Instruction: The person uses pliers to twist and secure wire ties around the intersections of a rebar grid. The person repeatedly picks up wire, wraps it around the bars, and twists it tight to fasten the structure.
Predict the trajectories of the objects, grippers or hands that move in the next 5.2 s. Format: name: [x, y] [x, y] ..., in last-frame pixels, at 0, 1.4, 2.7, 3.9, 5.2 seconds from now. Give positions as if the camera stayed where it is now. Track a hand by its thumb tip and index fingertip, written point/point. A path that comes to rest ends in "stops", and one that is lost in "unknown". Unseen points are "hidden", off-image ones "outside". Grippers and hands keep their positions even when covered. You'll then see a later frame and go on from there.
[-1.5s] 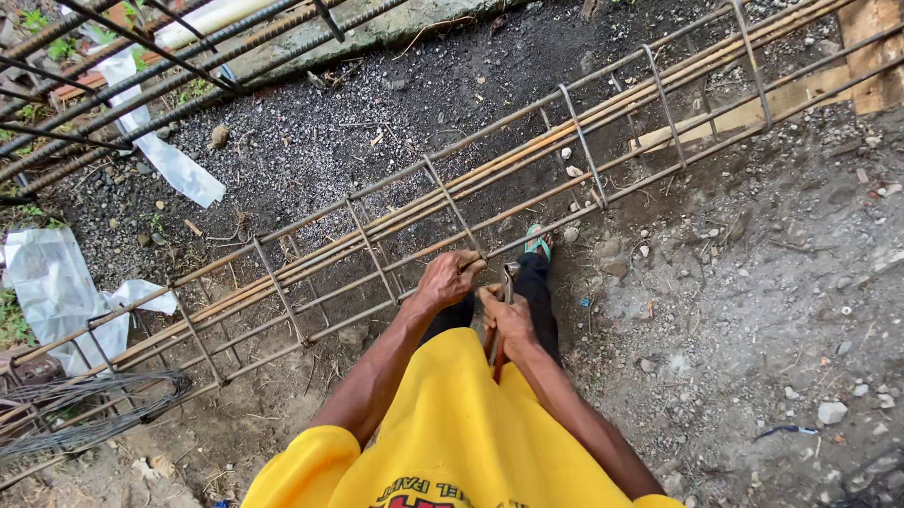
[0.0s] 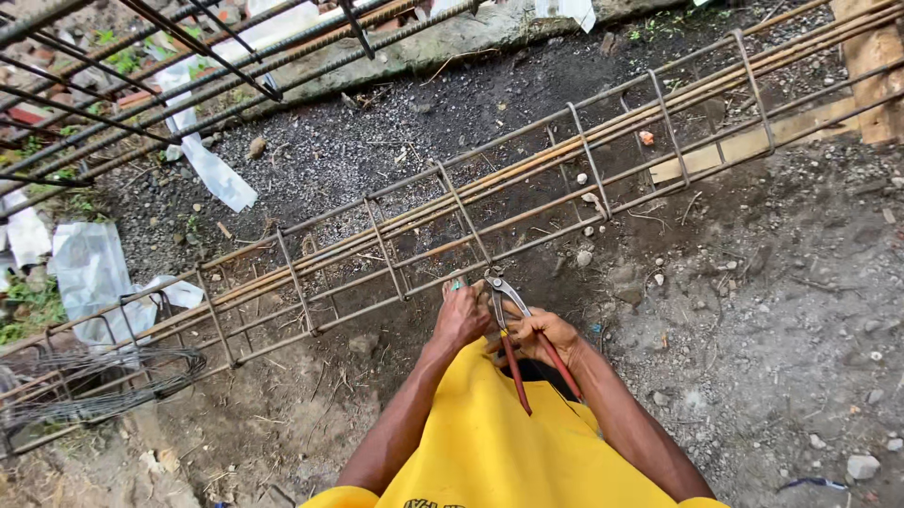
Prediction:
red-handled pliers: [523, 332] [512, 301] [603, 307] [578, 252] [535, 190]
left hand: [485, 305]/[481, 308] [541, 275]/[519, 286] [592, 272]/[597, 259] [414, 175]/[411, 183] [458, 163]/[461, 163]
right hand: [516, 338]/[484, 297] [522, 358]/[533, 346] [601, 339]/[594, 355] [555, 257]/[555, 260] [528, 198]/[530, 190]

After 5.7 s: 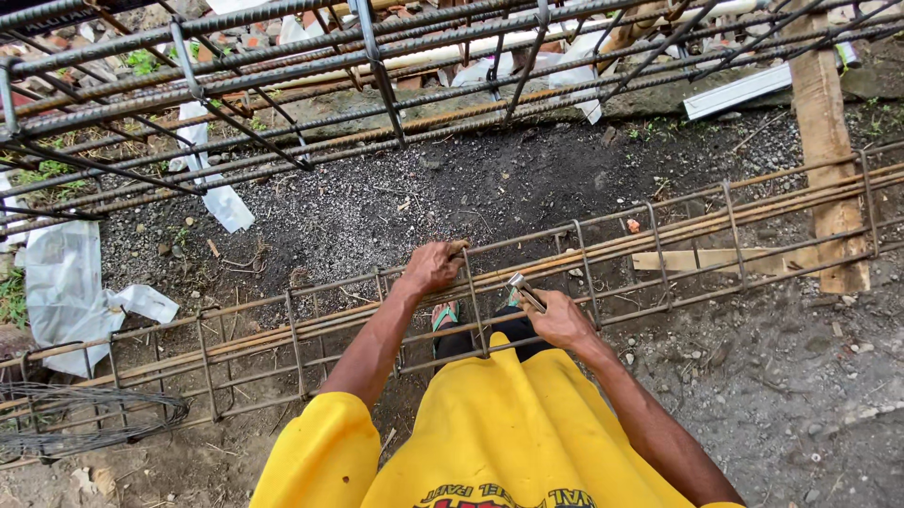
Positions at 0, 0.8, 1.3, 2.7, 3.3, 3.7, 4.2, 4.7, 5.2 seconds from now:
red-handled pliers: [533, 298] [510, 275] [494, 264] [501, 276] [495, 281] [497, 278] [497, 278] [499, 278] [494, 271]
left hand: [462, 265]/[465, 250] [463, 247]/[457, 263] [469, 243]/[471, 247] [462, 232]/[464, 242] [454, 230]/[458, 240] [458, 237]/[465, 248] [458, 259]/[461, 257] [460, 273]/[464, 263] [469, 273]/[464, 261]
right hand: [529, 311]/[522, 309] [504, 289]/[504, 291] [477, 267]/[477, 266] [481, 270]/[480, 271] [471, 254]/[476, 265] [472, 254]/[481, 258] [471, 256]/[475, 262] stops

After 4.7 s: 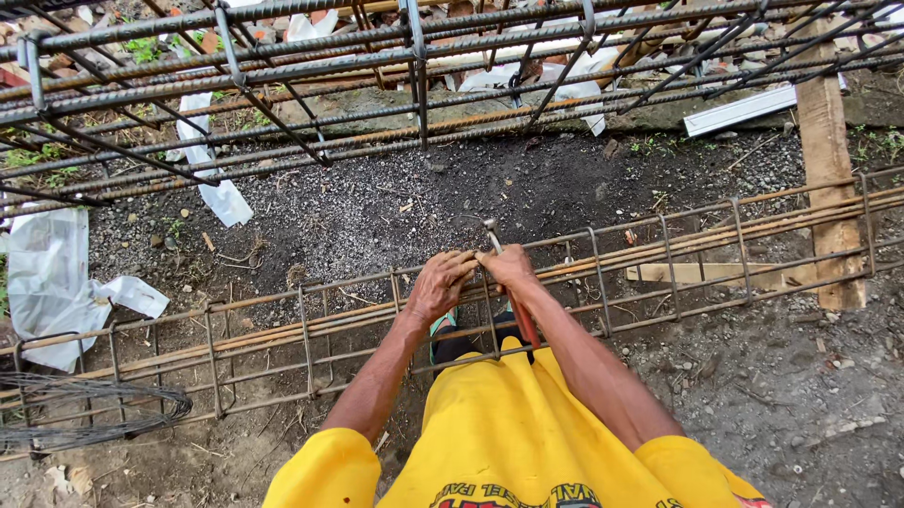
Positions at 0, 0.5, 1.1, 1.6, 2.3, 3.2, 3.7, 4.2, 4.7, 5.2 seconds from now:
red-handled pliers: [510, 282] [505, 275] [499, 266] [500, 269] [513, 268] [508, 248] [479, 216] [475, 316] [537, 265] [547, 230]
short length of tie wire: [475, 258] [473, 258] [475, 255] [474, 246] [476, 250] [475, 256] [473, 253] [475, 241] stops
left hand: [473, 276]/[478, 266] [480, 276]/[473, 264] [469, 266]/[461, 267] [478, 255]/[475, 258] [473, 251]/[477, 254] [481, 255]/[474, 253] [486, 253]/[482, 253] [481, 241]/[485, 246] [480, 241]/[482, 243] [474, 228]/[477, 227]
right hand: [484, 258]/[488, 267] [486, 255]/[484, 264] [483, 257]/[482, 266] [483, 259]/[481, 265] [483, 246]/[483, 252] [511, 268]/[516, 271] [487, 229]/[494, 230] [498, 322]/[479, 306] [566, 289]/[539, 258] [566, 228]/[561, 233]

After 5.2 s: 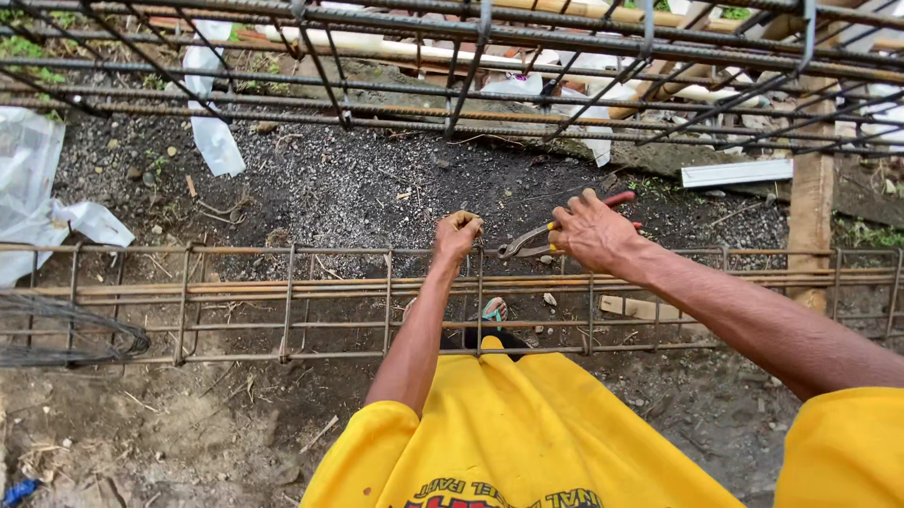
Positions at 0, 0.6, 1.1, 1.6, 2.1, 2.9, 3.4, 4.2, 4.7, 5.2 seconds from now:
red-handled pliers: [554, 237] [539, 231] [528, 238] [538, 235] [542, 225] [542, 210] [547, 221] [550, 225] [570, 255] [496, 339]
left hand: [479, 223]/[482, 223] [479, 225]/[483, 222] [493, 244]/[496, 228] [523, 251]/[525, 231] [526, 244]/[523, 220] [530, 228]/[525, 202] [541, 226]/[532, 196] [551, 232]/[546, 217] [570, 262]/[567, 254] [479, 331]/[464, 326]
right hand: [574, 238]/[566, 243] [560, 242]/[542, 234] [545, 243]/[567, 240] [543, 270]/[555, 233] [574, 224]/[570, 207] [571, 204]/[535, 183] [569, 228]/[582, 230] [583, 227]/[585, 208] [601, 271]/[609, 266] [497, 366]/[486, 357]

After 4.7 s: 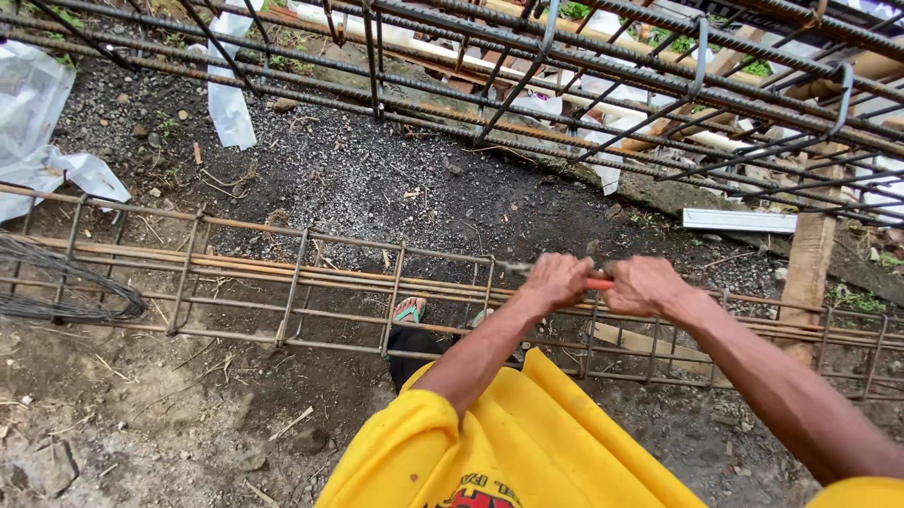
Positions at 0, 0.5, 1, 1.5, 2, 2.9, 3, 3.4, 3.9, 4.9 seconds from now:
red-handled pliers: [582, 278] [502, 351] [474, 313] [496, 322] [511, 325] [605, 375] [611, 385] [619, 398] [583, 425] [614, 450]
coil of tie wire: [64, 284] [64, 284] [64, 284] outside [131, 296] [320, 314] [314, 314] [283, 318] [345, 319] [345, 319]
left hand: [580, 285]/[579, 277] [485, 341]/[470, 334] [249, 279]/[227, 261] [157, 276]/[85, 264] [261, 267]/[207, 242] [431, 319]/[434, 288] [433, 323]/[430, 293] [434, 320]/[411, 290] [592, 437]/[575, 438] [577, 442]/[581, 436]
right hand: [612, 298]/[619, 295] [502, 379]/[489, 368] [483, 352]/[493, 359] [500, 357]/[501, 358] [510, 381]/[506, 374] [588, 406]/[602, 415] [594, 416]/[605, 423] [608, 429]/[608, 430] [595, 464]/[592, 450] [610, 495]/[602, 460]

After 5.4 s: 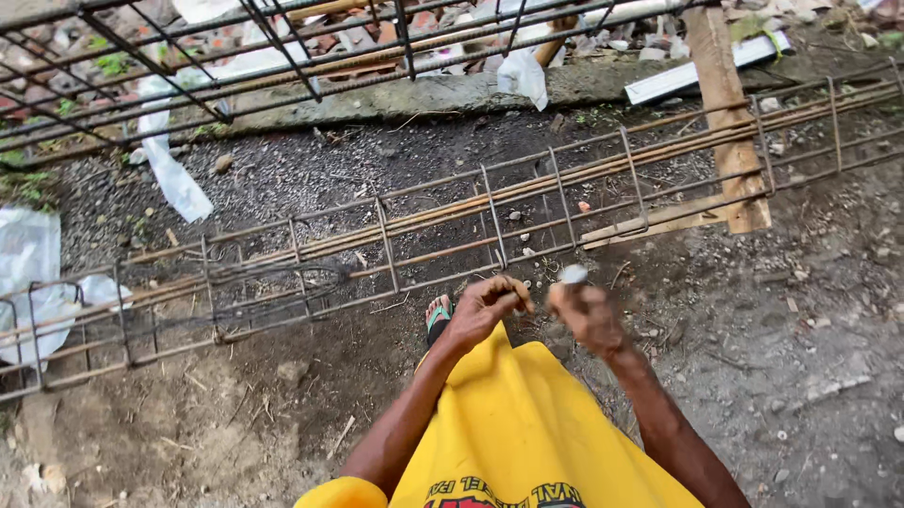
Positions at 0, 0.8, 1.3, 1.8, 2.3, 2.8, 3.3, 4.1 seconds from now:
red-handled pliers: [576, 289] [609, 349] [619, 350] [618, 333] [621, 330] [615, 319] [596, 320] [563, 317]
rectangular steel stirrup: [493, 217] [493, 218] [479, 222] stops
left hand: [518, 297]/[529, 298] [490, 228]/[485, 240] [482, 225]/[488, 230] [482, 225]/[490, 232] [488, 271]/[442, 249] [478, 281]/[406, 294] [474, 279]/[420, 281] [484, 260]/[480, 260]
right hand: [547, 297]/[545, 300] [586, 334]/[580, 328] [597, 337]/[589, 331] [594, 323]/[589, 319] [598, 327]/[593, 322] [597, 322]/[590, 316] [585, 327]/[577, 321] [556, 327]/[547, 321]

